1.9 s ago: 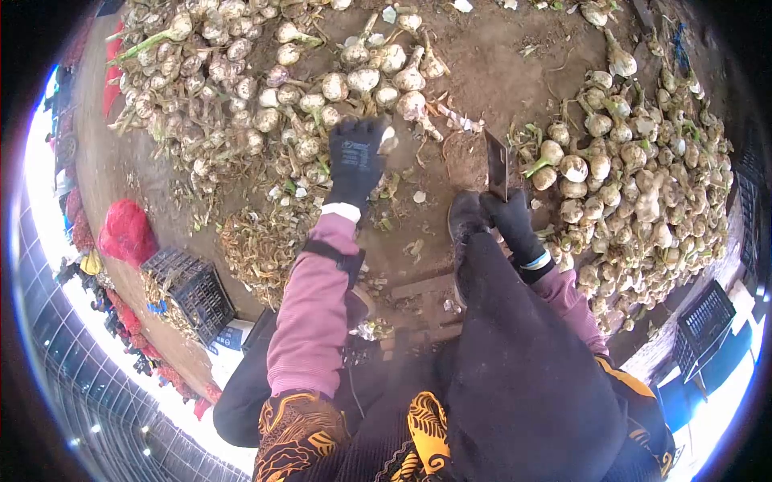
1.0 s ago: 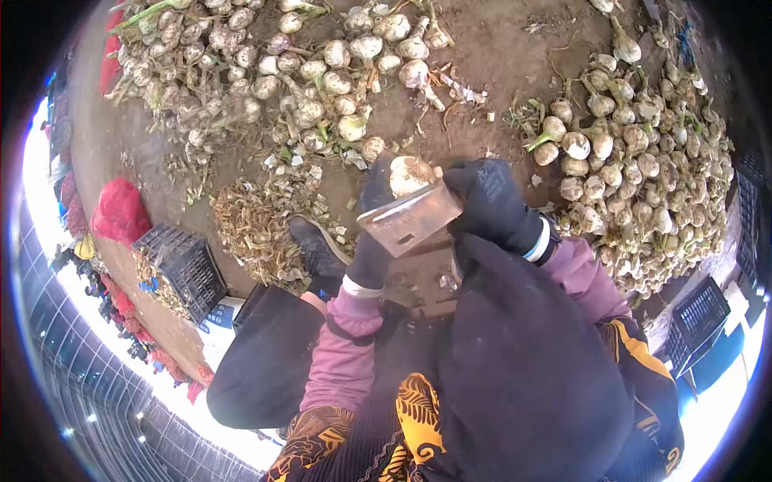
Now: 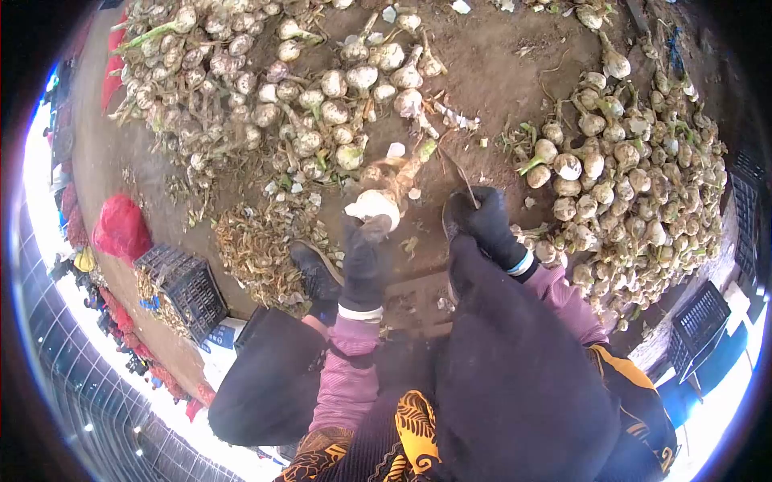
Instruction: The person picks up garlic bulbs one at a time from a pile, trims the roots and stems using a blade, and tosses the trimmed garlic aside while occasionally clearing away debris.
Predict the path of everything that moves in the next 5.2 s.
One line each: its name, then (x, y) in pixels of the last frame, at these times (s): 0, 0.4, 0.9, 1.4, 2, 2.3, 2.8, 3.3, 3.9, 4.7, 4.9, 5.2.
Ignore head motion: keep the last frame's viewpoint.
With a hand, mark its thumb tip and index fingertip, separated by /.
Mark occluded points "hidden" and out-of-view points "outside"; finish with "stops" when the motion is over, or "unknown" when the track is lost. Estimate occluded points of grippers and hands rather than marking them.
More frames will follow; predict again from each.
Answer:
metal cleaver: (462, 181) (482, 190) (484, 166) (410, 217) (408, 241) (459, 182) (463, 182) (474, 173) (485, 165) (400, 230) (397, 237) (404, 237)
garlic bulb: (376, 207) (430, 203) hidden hidden hidden hidden hidden hidden hidden hidden hidden hidden
garlic bulb: (369, 180) (369, 180) (385, 187) (401, 195) (407, 207) (410, 233) (387, 196) (643, 257) hidden hidden hidden hidden
garlic bulb with green stem: (350, 155) (350, 155) (350, 155) (350, 155) (350, 155) (350, 155) (350, 155) (350, 155) (360, 163) (397, 198) (399, 200) (405, 202)
left hand: (391, 235)/(378, 212) (445, 239)/(442, 210) (380, 192)/(370, 160) (410, 229)/(410, 212) (424, 232)/(414, 205) (427, 242)/(410, 206) (401, 200)/(397, 182) (468, 202)/(457, 158) (365, 170)/(367, 157) (404, 243)/(392, 213) (395, 242)/(380, 207) (408, 242)/(390, 205)
right hand: (453, 202)/(454, 203) (468, 209)/(473, 203) (471, 198)/(473, 201) (438, 222)/(441, 204) (442, 233)/(451, 216) (463, 204)/(473, 201) (450, 197)/(456, 196) (470, 208)/(477, 199) (474, 195)/(478, 201) (440, 230)/(443, 211) stops

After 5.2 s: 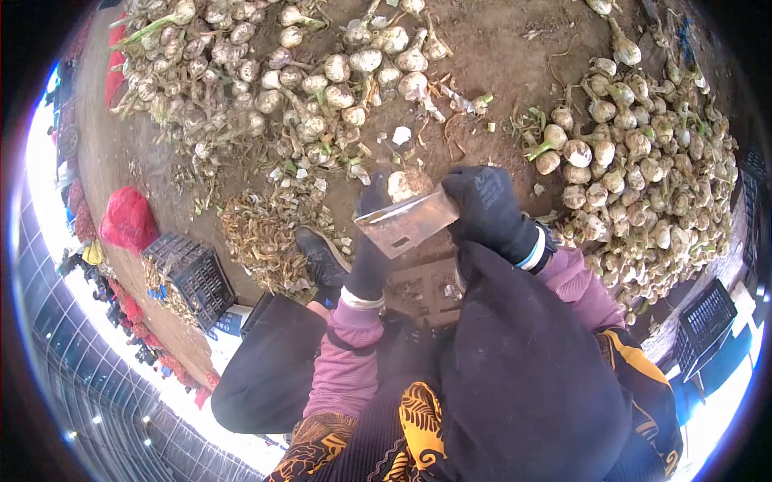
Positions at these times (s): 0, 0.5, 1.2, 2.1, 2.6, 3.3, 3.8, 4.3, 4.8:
metal cleaver: (408, 222) (463, 165) (417, 208) (414, 227) (472, 158) (489, 169) (456, 151) (512, 147) (503, 144)
garlic bulb with green stem: (409, 186) (408, 216) (416, 182) (415, 189) (433, 196) (403, 166) (420, 178) hidden hidden
left hand: (413, 227)/(394, 189) (442, 230)/(421, 191) (423, 231)/(416, 194) (410, 242)/(408, 217) (464, 211)/(430, 182) (428, 180)/(405, 146) (442, 186)/(437, 171) (346, 122)/(315, 104) (370, 151)/(346, 141)
right hand: (447, 219)/(452, 200) (471, 196)/(478, 185) (457, 208)/(462, 194) (466, 222)/(466, 200) (471, 196)/(476, 172) (481, 184)/(486, 184) (464, 184)/(469, 181) (492, 178)/(493, 188) (487, 175)/(490, 184)

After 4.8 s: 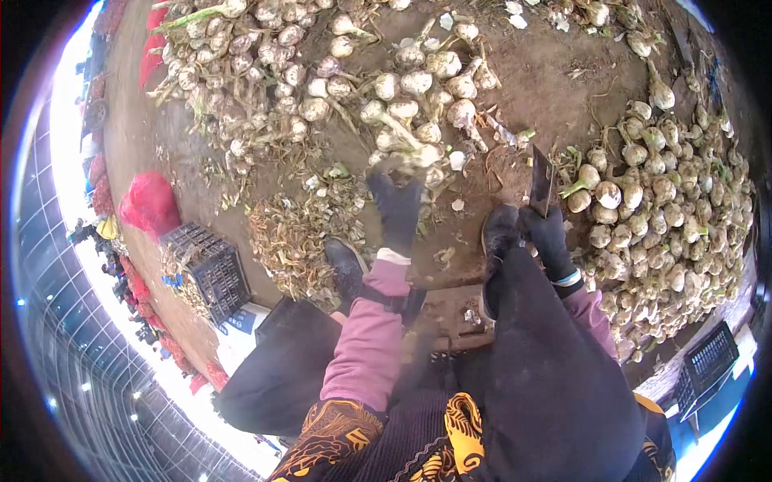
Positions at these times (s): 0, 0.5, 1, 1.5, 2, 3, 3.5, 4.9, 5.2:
metal cleaver: (540, 181) (539, 182) (525, 194) (455, 244) (519, 195) (531, 183) (527, 191) (519, 206) (460, 237)
garlic bulb: hidden (364, 172) (383, 173) (453, 204) (467, 220) (573, 235) hidden hidden hidden
small garlic bulb: hidden (375, 209) (375, 209) (375, 209) (375, 209) (375, 209) (382, 211) (477, 213) (470, 208)
garlic bulb with dry stem: (434, 176) (486, 173) stops
garlic bulb: (426, 155) (428, 178) stops
left hand: (415, 174)/(392, 161) (350, 201)/(335, 179) (399, 185)/(378, 160) (441, 256)/(439, 234) (489, 234)/(474, 196) (544, 249)/(552, 225) (394, 214)/(377, 202) (489, 229)/(478, 203) (476, 244)/(456, 200)
right hand: (523, 209)/(525, 218) (520, 212)/(523, 218) (505, 216)/(512, 212) (491, 241)/(505, 229) (514, 226)/(522, 217) (525, 230)/(520, 227) (512, 218)/(515, 220) (516, 222)/(520, 220) (493, 240)/(500, 223)

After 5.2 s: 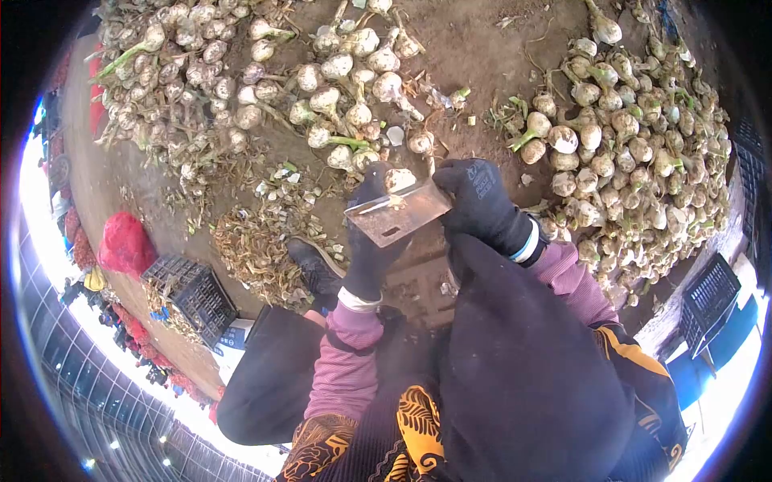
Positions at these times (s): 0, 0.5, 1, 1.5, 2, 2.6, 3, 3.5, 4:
metal cleaver: (399, 212) (460, 162) (459, 158) (496, 149) (499, 144) (521, 138) (406, 207) (400, 219) (466, 160)
small garlic bulb: (399, 181) (403, 178) (391, 172) (602, 214) hidden hidden hidden hidden hidden
garlic bulb with dry stem: (420, 141) (420, 141) (420, 141) (420, 141) (436, 135) (457, 151) (405, 170) (405, 181) (407, 181)
left hand: (418, 216)/(385, 176) (421, 187)/(399, 163) (410, 186)/(399, 161) (533, 215)/(526, 154) (431, 152)/(412, 134) (460, 166)/(447, 147) (414, 203)/(400, 163) (414, 219)/(406, 181) (430, 195)/(411, 169)
right hand: (435, 208)/(439, 190) (459, 190)/(470, 183) (447, 180)/(449, 182) (482, 194)/(477, 187) (483, 174)/(484, 181) (492, 167)/(488, 168) (443, 204)/(450, 187) (442, 213)/(448, 194) (469, 188)/(477, 185)

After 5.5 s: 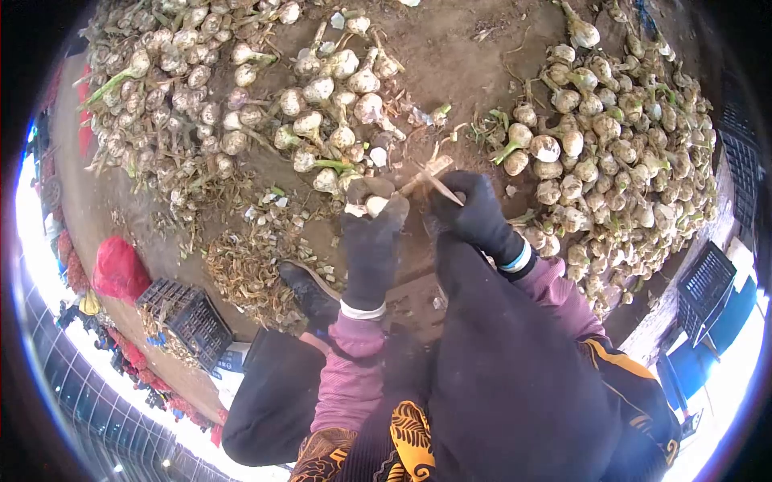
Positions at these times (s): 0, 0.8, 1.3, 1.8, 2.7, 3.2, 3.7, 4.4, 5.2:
metal cleaver: (439, 184) (479, 160) (452, 171) (371, 251) (444, 182) (458, 173) (464, 163) (453, 164) (404, 215)
garlic bulb with green stem: (326, 181) (326, 181) (308, 190) (377, 204) (353, 204) (398, 198) hidden hidden hidden
garlic bulb: (351, 181) (351, 181) (351, 181) (351, 181) (351, 181) (351, 181) (351, 181) (335, 208) (388, 185)
left hand: (393, 218)/(400, 203) (329, 180)/(320, 181) (320, 210)/(318, 187) (353, 234)/(374, 214) (378, 209)/(360, 181) (441, 227)/(422, 180) (361, 186)/(326, 177) (306, 204)/(343, 177) (405, 220)/(377, 176)
right hand: (432, 197)/(438, 187) (466, 193)/(470, 199) (446, 201)/(453, 201) (411, 238)/(413, 215) (437, 205)/(441, 203) (450, 213)/(452, 208) (456, 194)/(459, 200) (447, 194)/(452, 200) (434, 216)/(441, 202)

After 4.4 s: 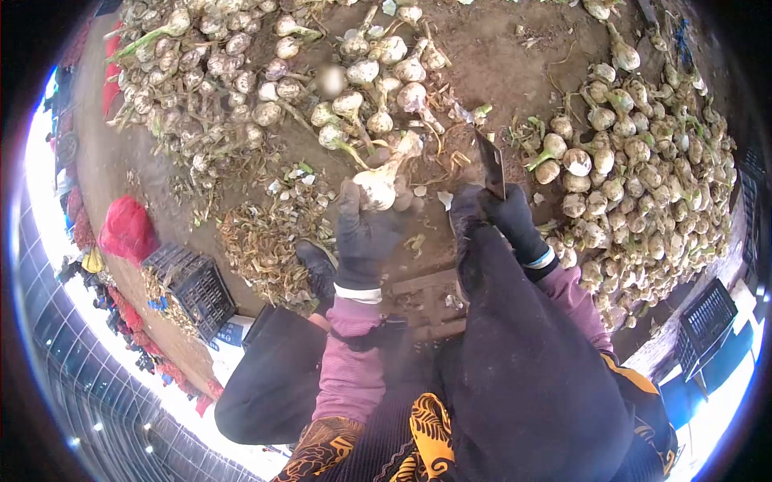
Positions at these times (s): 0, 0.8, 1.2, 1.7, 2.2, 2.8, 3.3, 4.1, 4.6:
metal cleaver: (490, 164) (440, 207) (423, 237) (447, 199) (480, 179) (500, 171) (514, 165) (424, 227) (497, 182)
garlic bulb: (376, 189) (430, 174) (428, 188) (426, 209) (405, 189) (477, 189) hidden hidden hidden
garlic bulb: (380, 122) (380, 122) (380, 122) (380, 122) (380, 122) (380, 122) (397, 142) (433, 187) (440, 189)
left hand: (347, 181)/(386, 160) (443, 211)/(419, 164) (443, 228)/(426, 181) (443, 232)/(430, 197) (421, 202)/(406, 174) (496, 219)/(492, 178) (374, 135)/(380, 112) (441, 234)/(436, 195) (459, 210)/(440, 172)
right hand: (481, 192)/(484, 199) (470, 211)/(478, 198) (473, 227)/(482, 207) (466, 210)/(478, 199) (472, 200)/(475, 199) (489, 210)/(490, 209) (500, 194)/(501, 205) (465, 221)/(476, 202) (495, 197)/(501, 198)

